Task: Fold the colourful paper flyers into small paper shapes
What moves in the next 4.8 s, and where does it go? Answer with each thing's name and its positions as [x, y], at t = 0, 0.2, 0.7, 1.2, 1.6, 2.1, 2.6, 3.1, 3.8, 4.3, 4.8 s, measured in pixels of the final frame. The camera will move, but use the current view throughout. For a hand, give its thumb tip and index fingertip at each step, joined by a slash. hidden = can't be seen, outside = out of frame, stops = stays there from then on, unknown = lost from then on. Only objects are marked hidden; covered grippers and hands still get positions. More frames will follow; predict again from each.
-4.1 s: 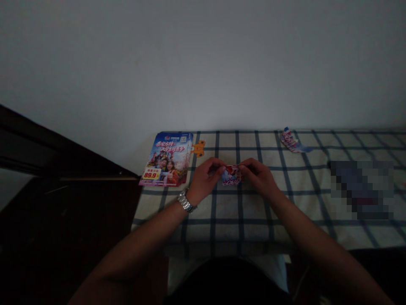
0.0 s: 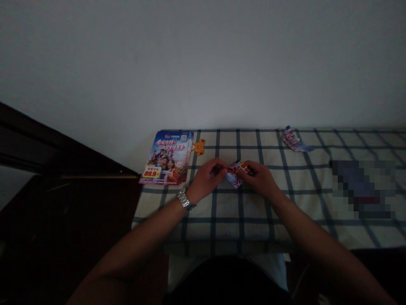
folded colourful paper flyer: [236, 173] [237, 170] [237, 171] [237, 168] [237, 167] [236, 165] [234, 162] [234, 164] [233, 169] stops
left hand: [228, 171]/[227, 170] [227, 169]/[226, 168] [229, 170]/[227, 169] [228, 169]/[226, 167] [227, 169]/[226, 166] [225, 166]/[224, 164] [223, 165]/[220, 161] [227, 170]/[223, 160] [229, 170]/[226, 166] stops
right hand: [236, 171]/[239, 174] [236, 171]/[237, 166] [237, 172]/[240, 170] [235, 172]/[240, 160] [235, 173]/[241, 159] [235, 176]/[240, 158] [236, 172]/[240, 162] [238, 170]/[239, 167] [237, 174]/[238, 171] [237, 173]/[238, 170] [240, 170]/[240, 167]

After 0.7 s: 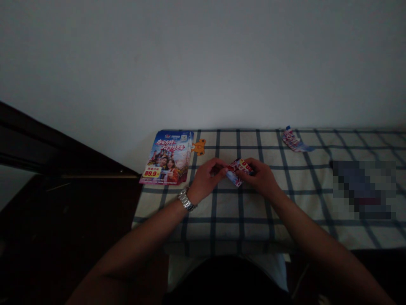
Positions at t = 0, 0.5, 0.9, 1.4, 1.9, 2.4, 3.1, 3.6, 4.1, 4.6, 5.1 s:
folded colourful paper flyer: [237, 171] [237, 168] [238, 167] [237, 165] [235, 162] [234, 164] [233, 169] stops
left hand: [229, 170]/[227, 169] [228, 169]/[226, 167] [227, 169]/[226, 166] [225, 166]/[224, 164] [223, 165]/[220, 161] [228, 170]/[223, 160] [229, 170]/[226, 166] [227, 168]/[224, 167] [225, 168]/[225, 166] [222, 171]/[229, 166] [220, 176]/[229, 170]
right hand: [237, 172]/[240, 170] [236, 172]/[240, 160] [236, 173]/[241, 159] [235, 176]/[240, 158] [236, 172]/[240, 162] [238, 170]/[239, 167] [237, 174]/[238, 171] [237, 173]/[239, 170] [240, 170]/[240, 167] [240, 173]/[236, 168] [237, 177]/[232, 171]

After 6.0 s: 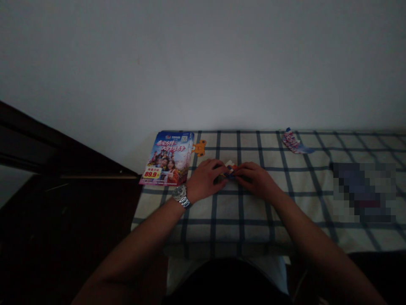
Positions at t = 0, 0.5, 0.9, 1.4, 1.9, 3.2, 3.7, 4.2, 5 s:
left hand: [226, 180]/[230, 174] [228, 181]/[229, 174] [227, 177]/[227, 175] [228, 174]/[226, 172] [228, 172]/[225, 171] [228, 173]/[228, 171] stops
right hand: [236, 179]/[232, 176] [236, 177]/[234, 176] [237, 175]/[235, 175] [237, 173]/[235, 173] [236, 170]/[235, 168] [232, 171]/[230, 162] [231, 173]/[231, 164] [231, 174]/[232, 165] [234, 173]/[234, 174]

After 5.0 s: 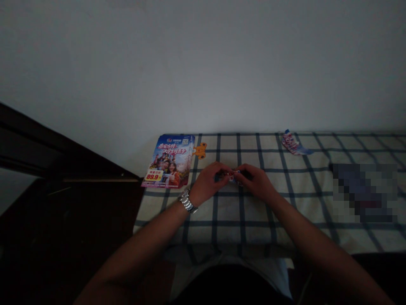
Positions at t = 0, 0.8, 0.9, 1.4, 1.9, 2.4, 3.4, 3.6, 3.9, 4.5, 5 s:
right hand: [235, 174]/[234, 175] [239, 169]/[239, 171] [240, 169]/[238, 171] [240, 169]/[239, 172] [242, 168]/[240, 171] [240, 170]/[239, 172] [238, 171]/[237, 173] [238, 171]/[237, 173] [235, 175]/[236, 173] stops

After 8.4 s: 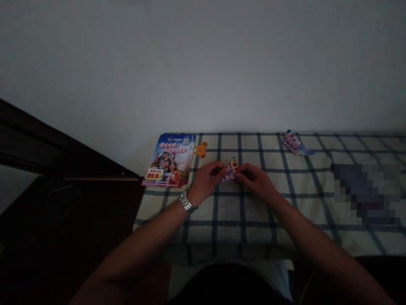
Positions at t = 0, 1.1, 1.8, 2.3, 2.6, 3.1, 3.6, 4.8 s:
folded colourful paper flyer: [232, 170] [234, 168] [237, 166] [240, 163] [240, 162] [239, 162] [238, 164] [231, 172]
right hand: [235, 176]/[236, 175] [239, 171]/[240, 172] [242, 168]/[242, 169] [245, 165]/[245, 166] [245, 164]/[245, 166] [244, 165]/[244, 166] [244, 166]/[244, 167] [236, 175]/[237, 176]

